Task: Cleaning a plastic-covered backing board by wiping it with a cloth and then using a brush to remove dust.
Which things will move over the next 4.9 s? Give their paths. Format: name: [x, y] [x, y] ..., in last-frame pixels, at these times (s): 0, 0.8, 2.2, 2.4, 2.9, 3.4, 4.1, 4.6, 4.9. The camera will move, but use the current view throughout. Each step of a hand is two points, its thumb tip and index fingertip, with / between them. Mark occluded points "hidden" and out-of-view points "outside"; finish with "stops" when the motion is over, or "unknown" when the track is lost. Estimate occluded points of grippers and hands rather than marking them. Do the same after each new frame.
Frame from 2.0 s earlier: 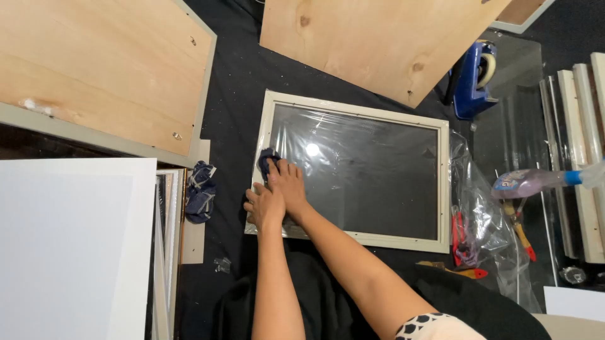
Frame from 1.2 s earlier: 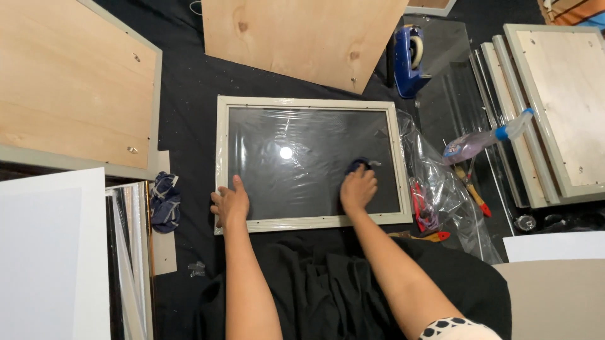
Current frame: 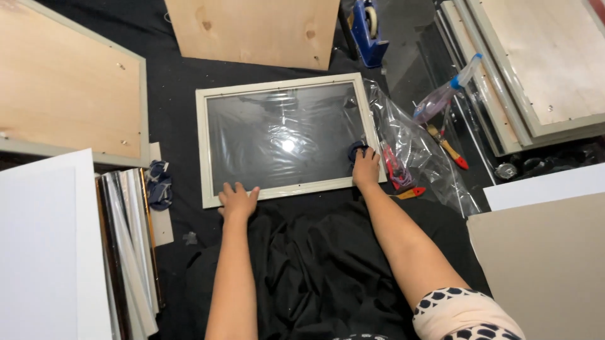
dark blue cloth: [357, 152] [315, 166] [253, 175] [279, 163] [211, 174] [208, 135] [208, 106] [229, 179] [227, 177]
left hand: [256, 186]/[236, 185] [216, 183]/[207, 193] [210, 202]/[203, 192] [211, 198]/[204, 192] [206, 190]/[198, 180] [213, 188]/[200, 183] [215, 187]/[200, 183] [217, 192]/[203, 185] [219, 192]/[201, 186]
right hand: [359, 163]/[359, 150] [325, 170]/[319, 164] [260, 180]/[257, 178] [282, 166]/[280, 165] [215, 189]/[216, 190] [212, 138]/[206, 137] [213, 108]/[208, 107] [233, 186]/[226, 187] [230, 180]/[227, 181]

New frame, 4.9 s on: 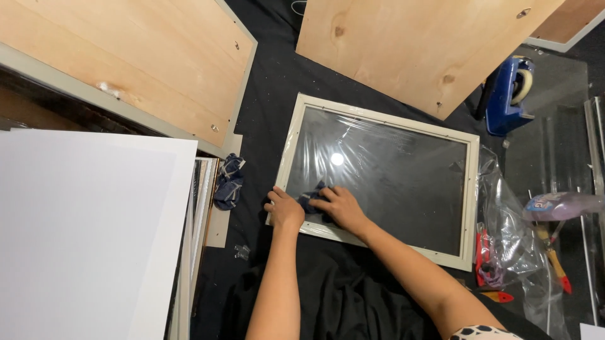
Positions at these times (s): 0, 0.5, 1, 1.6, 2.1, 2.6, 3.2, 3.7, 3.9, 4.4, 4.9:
dark blue cloth: [314, 199] [342, 118] [335, 219] [368, 127] [358, 219] [383, 153] [381, 213] [399, 157] [400, 135] [399, 224] [414, 172]
right hand: [317, 205]/[311, 203] [346, 122]/[341, 118] [341, 227]/[332, 223] [374, 129]/[368, 127] [368, 229]/[358, 225] [391, 156]/[384, 155] [388, 222]/[383, 219] [402, 160]/[400, 158] [406, 135]/[403, 131] [410, 235]/[403, 225] [423, 173]/[417, 169]

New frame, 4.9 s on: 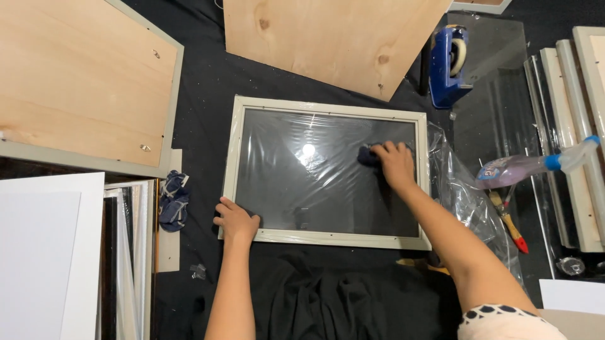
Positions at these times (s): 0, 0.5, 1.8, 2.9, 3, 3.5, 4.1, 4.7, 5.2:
dark blue cloth: [372, 155] [378, 137] [399, 129] [398, 219] [397, 219] [424, 255] [407, 235] [414, 237] [358, 224]
left hand: [252, 216]/[222, 200] [252, 216]/[222, 199] [258, 238]/[223, 201] [298, 250]/[271, 220] [298, 255]/[277, 225] [375, 248]/[376, 227] [398, 238]/[405, 232] [411, 239]/[412, 241] [350, 220]/[353, 221]
right hand: [379, 155]/[373, 152] [385, 140]/[380, 135] [406, 126]/[408, 124] [403, 229]/[404, 213] [405, 227]/[402, 212] [440, 221]/[435, 210] [424, 218]/[416, 210] [413, 230]/[412, 226] [412, 232]/[413, 225]

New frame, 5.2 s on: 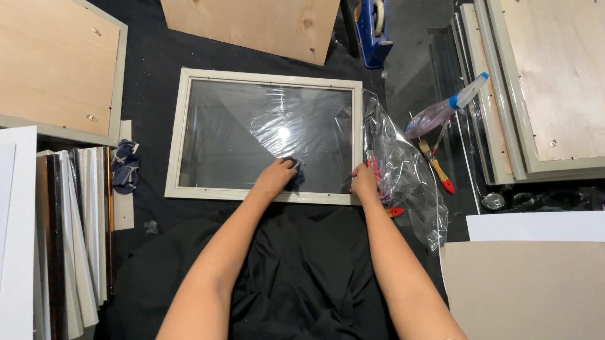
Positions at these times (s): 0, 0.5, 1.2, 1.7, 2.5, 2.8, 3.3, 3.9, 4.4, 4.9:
dark blue cloth: [292, 173] [315, 179] [180, 178] [264, 168] [270, 146] [185, 150] [302, 141] [288, 132] [189, 136] [331, 124]
left hand: [290, 173]/[293, 174] [314, 179]/[319, 178] [177, 179]/[183, 176] [264, 167]/[268, 165] [275, 145]/[272, 146] [186, 153]/[186, 149] [309, 145]/[310, 144] [291, 135]/[292, 132] [192, 137]/[186, 127] [338, 125]/[339, 122]
right hand: [354, 183]/[354, 176] [358, 179]/[356, 175] [353, 179]/[353, 175] [353, 176]/[357, 173] [354, 175]/[357, 173] [356, 173]/[360, 170] [348, 171]/[357, 157] stops

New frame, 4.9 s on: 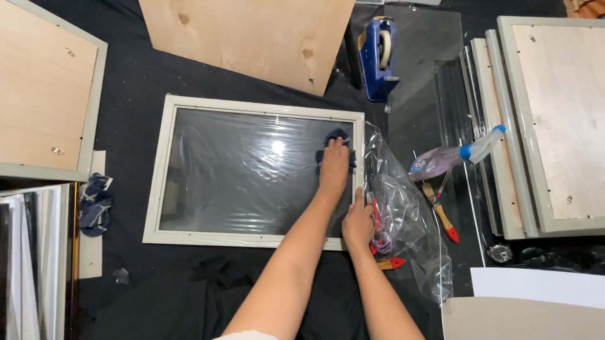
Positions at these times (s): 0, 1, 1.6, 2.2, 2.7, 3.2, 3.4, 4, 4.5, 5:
dark blue cloth: [336, 152] [186, 130] [185, 131] [275, 142] [332, 141] [329, 159] [328, 174] [328, 218] [323, 216] [320, 146]
left hand: [343, 152]/[344, 148] [188, 134]/[184, 121] [198, 134]/[183, 114] [298, 138]/[277, 120] [360, 148]/[349, 127] [344, 173]/[350, 154] [343, 188]/[352, 170] [345, 228]/[353, 222] [335, 234]/[343, 231] [333, 151]/[342, 148]

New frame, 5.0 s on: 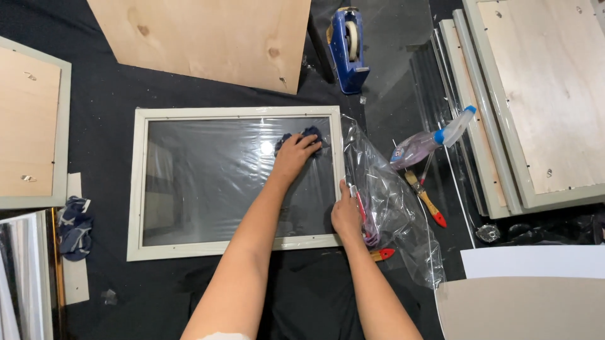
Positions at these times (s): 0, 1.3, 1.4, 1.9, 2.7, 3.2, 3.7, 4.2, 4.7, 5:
dark blue cloth: [300, 144] [269, 187] [265, 162] [262, 136] [244, 209] [236, 126] [226, 185] [218, 241] [206, 144] [204, 138]
left hand: [313, 148]/[322, 144] [278, 194]/[292, 186] [273, 168]/[286, 159] [273, 142]/[283, 133] [255, 219]/[267, 211] [245, 129]/[256, 120] [233, 194]/[246, 182] [225, 250]/[238, 242] [213, 149]/[225, 139] [216, 132]/[215, 129]

